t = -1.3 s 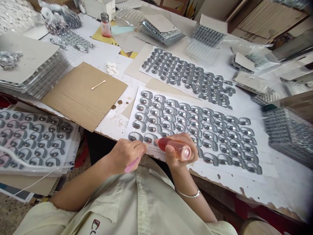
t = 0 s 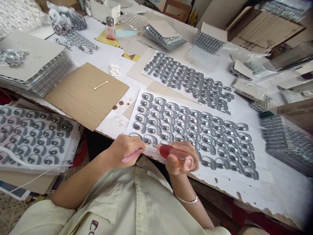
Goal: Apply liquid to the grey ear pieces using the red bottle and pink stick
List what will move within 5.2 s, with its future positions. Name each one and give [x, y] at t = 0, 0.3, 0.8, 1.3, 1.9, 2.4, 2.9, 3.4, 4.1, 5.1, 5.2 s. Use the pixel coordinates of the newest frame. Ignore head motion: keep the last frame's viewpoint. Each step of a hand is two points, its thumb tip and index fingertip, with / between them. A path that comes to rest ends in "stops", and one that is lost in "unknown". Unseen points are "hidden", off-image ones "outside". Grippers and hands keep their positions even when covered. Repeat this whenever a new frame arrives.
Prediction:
left hand: [142, 147]/[143, 151] [141, 147]/[143, 151] [142, 148]/[145, 150] [140, 147]/[144, 149] [141, 145]/[142, 146] [141, 145]/[143, 145] [142, 144]/[143, 145] [141, 144]/[143, 145] [143, 143]/[143, 144] [161, 159]/[168, 161] [162, 159]/[169, 160]
right hand: [167, 153]/[174, 148] [165, 151]/[173, 147] [166, 152]/[172, 149] [166, 151]/[172, 148] [167, 149]/[172, 146] [167, 149]/[171, 145] [169, 150]/[172, 145] [164, 148]/[168, 145] [163, 150]/[168, 147] [261, 149]/[230, 138] [249, 150]/[225, 138]

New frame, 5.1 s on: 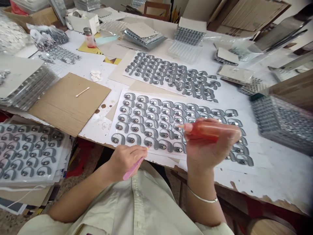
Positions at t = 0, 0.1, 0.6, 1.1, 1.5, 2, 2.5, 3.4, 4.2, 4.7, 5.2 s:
right hand: [223, 130]/[200, 124] [211, 133]/[195, 125] [172, 141]/[173, 135] [159, 139]/[164, 136] [158, 141]/[164, 136] [159, 141]/[165, 137] [159, 142]/[167, 138] [167, 150]/[175, 145] [162, 151]/[171, 145] [162, 154]/[168, 148] [166, 157]/[174, 150]

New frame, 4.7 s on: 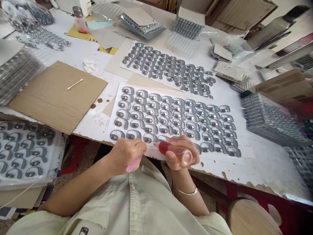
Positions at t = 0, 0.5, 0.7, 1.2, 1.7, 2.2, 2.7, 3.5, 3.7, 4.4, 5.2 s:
left hand: [140, 149]/[144, 151] [141, 149]/[144, 151] [141, 149]/[145, 151] [141, 145]/[144, 147] [142, 144]/[143, 146] [142, 142]/[143, 145] [142, 143]/[144, 145] [143, 143]/[144, 144] [142, 144]/[144, 147] [140, 134]/[145, 133] [141, 140]/[148, 140]
right hand: [165, 151]/[171, 145] [169, 154]/[177, 147] [166, 152]/[175, 145] [166, 153]/[174, 146] [165, 152]/[172, 146] [166, 153]/[171, 146] [165, 153]/[171, 146] [162, 153]/[170, 146] [212, 151]/[195, 142] [200, 112]/[192, 117] [179, 120]/[180, 117]

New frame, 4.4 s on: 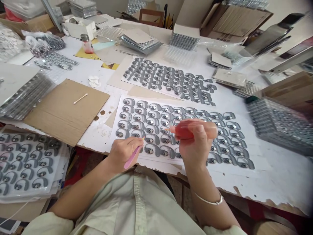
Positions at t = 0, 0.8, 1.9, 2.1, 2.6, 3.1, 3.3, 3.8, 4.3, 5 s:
left hand: [140, 145]/[145, 145] [142, 152]/[148, 151] [143, 153]/[148, 154] [144, 153]/[148, 154] [143, 153]/[148, 153] [143, 152]/[148, 153] [143, 153]/[147, 154] [143, 150]/[144, 154] [143, 149]/[144, 154] [143, 150]/[146, 152]
right hand: [196, 124]/[190, 129] [176, 132]/[178, 128] [158, 132]/[160, 135] [158, 133]/[161, 136] [158, 132]/[161, 136] [159, 133]/[163, 134] [159, 133]/[163, 135] [175, 142]/[181, 137] [169, 143]/[174, 140] [165, 146]/[171, 142]

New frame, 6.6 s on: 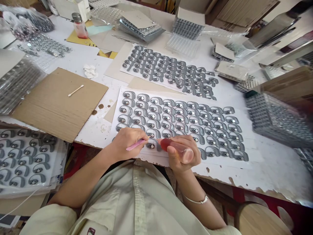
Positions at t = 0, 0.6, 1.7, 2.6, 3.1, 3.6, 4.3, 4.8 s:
left hand: [146, 140]/[147, 143] [146, 139]/[146, 140] [146, 135]/[146, 136] [146, 131]/[148, 133] [147, 132]/[145, 134] [148, 136]/[147, 135] stops
right hand: [167, 145]/[173, 143] [166, 144]/[171, 141] [248, 106]/[219, 110] [213, 99]/[200, 100] [177, 116]/[179, 112] [166, 118]/[169, 115] [163, 119]/[167, 115] [163, 119]/[168, 115]

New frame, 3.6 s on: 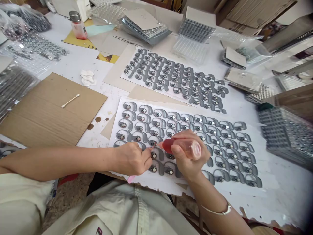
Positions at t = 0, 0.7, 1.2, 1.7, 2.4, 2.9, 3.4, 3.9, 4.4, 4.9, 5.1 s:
left hand: [148, 159]/[147, 156] [148, 158]/[146, 156] [149, 157]/[146, 156] [149, 157]/[146, 155] [147, 154]/[146, 155] [146, 154]/[146, 154] [144, 153]/[144, 155] [144, 152]/[143, 152] stops
right hand: [171, 144]/[175, 139] [167, 145]/[172, 140] [167, 144]/[173, 141] [168, 144]/[174, 141] [173, 142]/[179, 140] [172, 143]/[176, 142] [171, 145]/[177, 142] [171, 147]/[177, 146] [169, 149]/[176, 147] stops

